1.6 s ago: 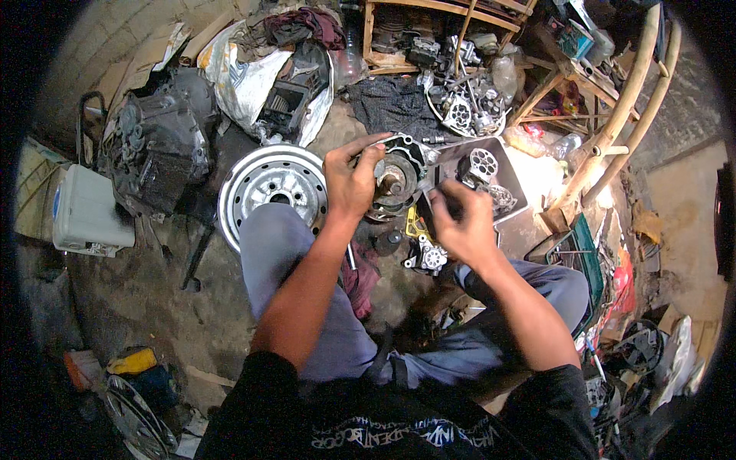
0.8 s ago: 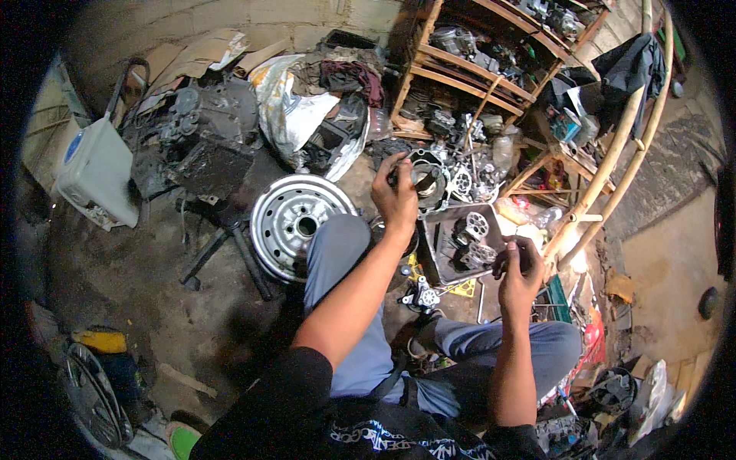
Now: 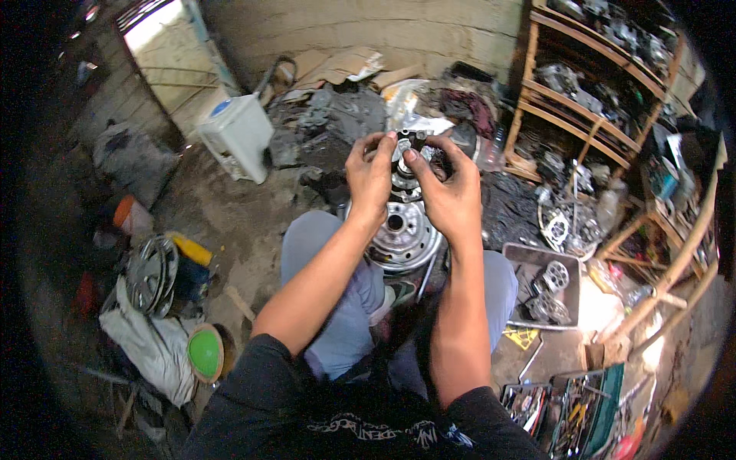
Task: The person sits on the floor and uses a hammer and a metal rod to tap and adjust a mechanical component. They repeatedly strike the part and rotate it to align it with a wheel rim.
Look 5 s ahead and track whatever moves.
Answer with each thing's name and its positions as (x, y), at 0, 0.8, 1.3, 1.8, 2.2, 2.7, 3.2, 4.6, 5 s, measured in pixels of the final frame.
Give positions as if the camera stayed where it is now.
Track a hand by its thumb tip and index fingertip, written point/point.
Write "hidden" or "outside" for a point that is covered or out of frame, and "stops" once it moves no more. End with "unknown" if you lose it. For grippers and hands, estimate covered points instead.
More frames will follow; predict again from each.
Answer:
round metal housing with shaft: (411, 167) (391, 194) (346, 142) (340, 139) (344, 131) (344, 126) (325, 131) (303, 176) (306, 177)
small dark piece of sandpaper: hidden hidden hidden hidden hidden hidden hidden (352, 160) (337, 179)
dark metal stand with square top plate: (331, 161) (331, 161) (331, 161) (326, 154) (327, 154) (330, 167) (302, 188) (291, 172) (291, 172)
left hand: (392, 134)/(386, 135) (297, 156)/(303, 167) (281, 128)/(288, 143) (321, 158)/(317, 164) (322, 161)/(323, 165) (315, 170)/(317, 177) (281, 185)/(282, 198) (296, 172)/(292, 158) (312, 173)/(311, 149)
right hand: (411, 155)/(417, 144) (394, 168)/(409, 161) (346, 106)/(370, 101) (346, 116)/(360, 118) (355, 112)/(362, 115) (350, 99)/(360, 104) (330, 105)/(340, 106) (350, 165)/(357, 153) (337, 178)/(339, 174)

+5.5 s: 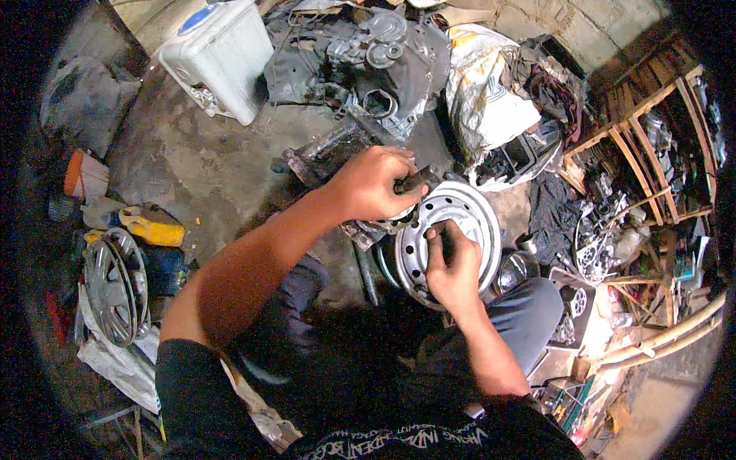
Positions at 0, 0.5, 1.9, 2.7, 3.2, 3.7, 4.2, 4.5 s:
round metal housing with shaft: (397, 198) (401, 195) (407, 189) (408, 191) stops
small dark piece of sandpaper: (437, 228) (424, 224) (449, 206) (433, 216) (430, 213) (431, 204) (428, 207) (431, 194)
left hand: (418, 192)/(416, 177) (417, 187)/(408, 176) (423, 181)/(411, 171) (422, 188)/(408, 178) (423, 188)/(410, 175) (423, 189)/(409, 175) (424, 183)/(414, 161) (424, 186)/(415, 160)
right hand: (433, 234)/(433, 232) (418, 233)/(421, 233) (447, 215)/(448, 207) (432, 226)/(433, 221) (430, 223)/(430, 216) (432, 212)/(433, 211) (429, 213)/(430, 208) (428, 200)/(429, 192)

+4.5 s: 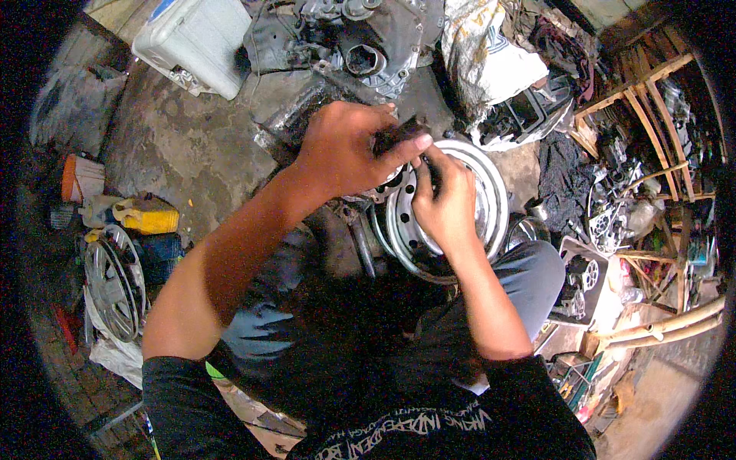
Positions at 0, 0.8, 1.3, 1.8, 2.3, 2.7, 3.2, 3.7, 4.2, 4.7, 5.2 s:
small dark piece of sandpaper: (421, 156) (405, 196) (414, 188) (413, 190) (402, 197) (425, 180) (471, 177) (489, 176) (451, 177) (442, 172) (432, 186)
left hand: (410, 148)/(398, 118) (420, 146)/(396, 113) (424, 140)/(396, 123) (423, 136)/(395, 128) (425, 135)/(393, 129) (425, 135)/(392, 128) (420, 151)/(402, 112) (427, 137)/(376, 125) (403, 128)/(374, 100) (401, 136)/(398, 127) (390, 142)/(404, 134)
right hand: (418, 164)/(419, 155) (406, 209)/(405, 199) (411, 198)/(414, 197) (409, 199)/(414, 197) (399, 209)/(405, 204) (419, 191)/(423, 191) (465, 181)/(464, 179) (485, 181)/(480, 181) (446, 179)/(447, 175) (438, 179)/(442, 178) (426, 201)/(433, 201)

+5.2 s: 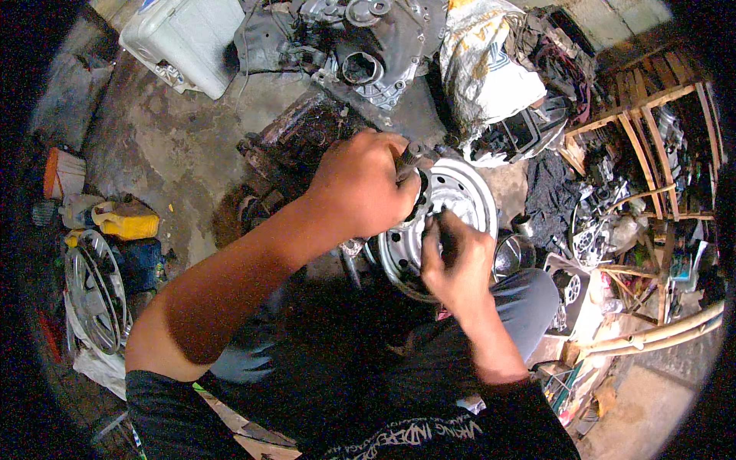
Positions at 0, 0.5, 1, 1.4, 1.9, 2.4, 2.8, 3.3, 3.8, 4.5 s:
small dark piece of sandpaper: (436, 215) (435, 208) (442, 207) (404, 239) (464, 207) (444, 215) (448, 204) (441, 213) (443, 207) (437, 217)
left hand: (394, 167)/(409, 158) (394, 169)/(407, 163) (395, 167)/(407, 162) (415, 174)/(402, 155) (399, 166)/(409, 157) (395, 165)/(407, 157) (396, 167)/(409, 159) (399, 168)/(411, 159) (396, 165)/(407, 155) (402, 161)/(409, 152)
right hand: (429, 231)/(436, 231) (428, 220)/(434, 220) (433, 220)/(437, 218) (403, 250)/(409, 249) (462, 213)/(465, 214) (442, 222)/(446, 224) (450, 207)/(455, 209) (442, 216)/(447, 219) (444, 212)/(448, 215) (430, 224)/(436, 233)

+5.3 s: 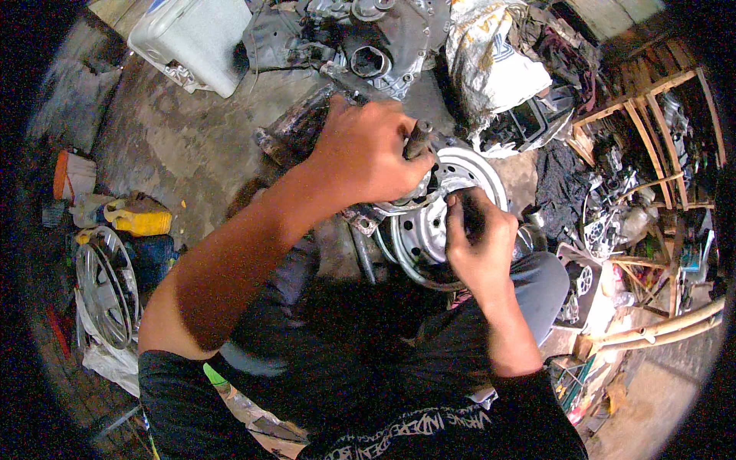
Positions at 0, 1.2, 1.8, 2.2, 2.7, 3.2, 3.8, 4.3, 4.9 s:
small dark piece of sandpaper: (457, 195) (448, 193) (437, 211) (451, 195) (444, 210) (426, 213) (416, 215) (443, 197) (431, 205)
left hand: (419, 153)/(417, 129) (417, 158)/(430, 145) (412, 158)/(425, 145) (412, 155)/(425, 143) (413, 155)/(424, 142) (414, 152)/(424, 139) (427, 143)/(414, 140) stops
right hand: (453, 204)/(456, 207) (441, 205)/(451, 203) (432, 221)/(440, 219) (445, 204)/(453, 210) (438, 220)/(446, 225) (416, 226)/(428, 223) (409, 227)/(419, 230) (424, 210)/(437, 212) (420, 212)/(429, 213)

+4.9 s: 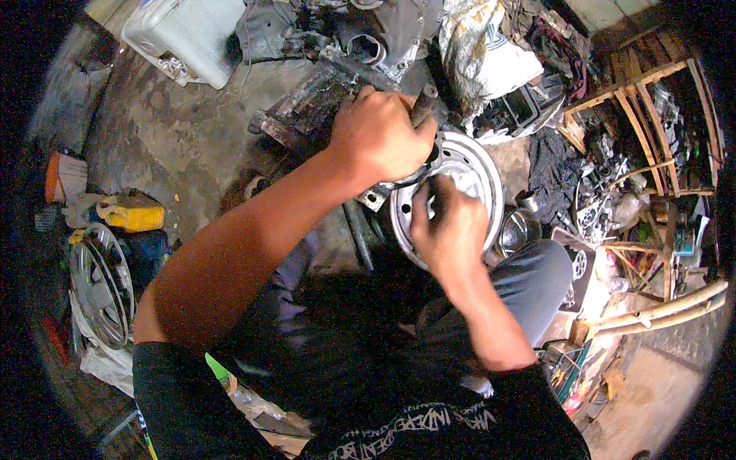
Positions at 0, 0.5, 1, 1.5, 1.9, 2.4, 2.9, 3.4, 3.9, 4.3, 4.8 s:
round metal housing with shaft: (416, 145) (416, 144) (416, 144) (414, 148) (415, 149) (415, 151) (412, 147) (408, 151) (396, 151) (387, 146) (394, 138)
small dark piece of sandpaper: (431, 182) (442, 171) (444, 168) (452, 164) (464, 161) (452, 154) (431, 181) (471, 167) (502, 157) (497, 157) (464, 154)
left hand: (427, 115)/(409, 119) (424, 115)/(408, 117) (425, 116)/(408, 118) (420, 118)/(403, 122) (424, 120)/(410, 121) (419, 121)/(419, 112) (419, 123)/(416, 112) (431, 120)/(421, 105) (419, 124)/(421, 117) (402, 97)/(396, 88) (416, 97)/(400, 89)
right hand: (422, 189)/(430, 190) (431, 179)/(436, 183) (430, 179)/(438, 177) (441, 172)/(447, 171) (464, 168)/(467, 171) (456, 161)/(455, 153) (420, 193)/(438, 186) (467, 174)/(472, 167) (496, 160)/(500, 161) (492, 160)/(498, 161) (463, 158)/(468, 151)

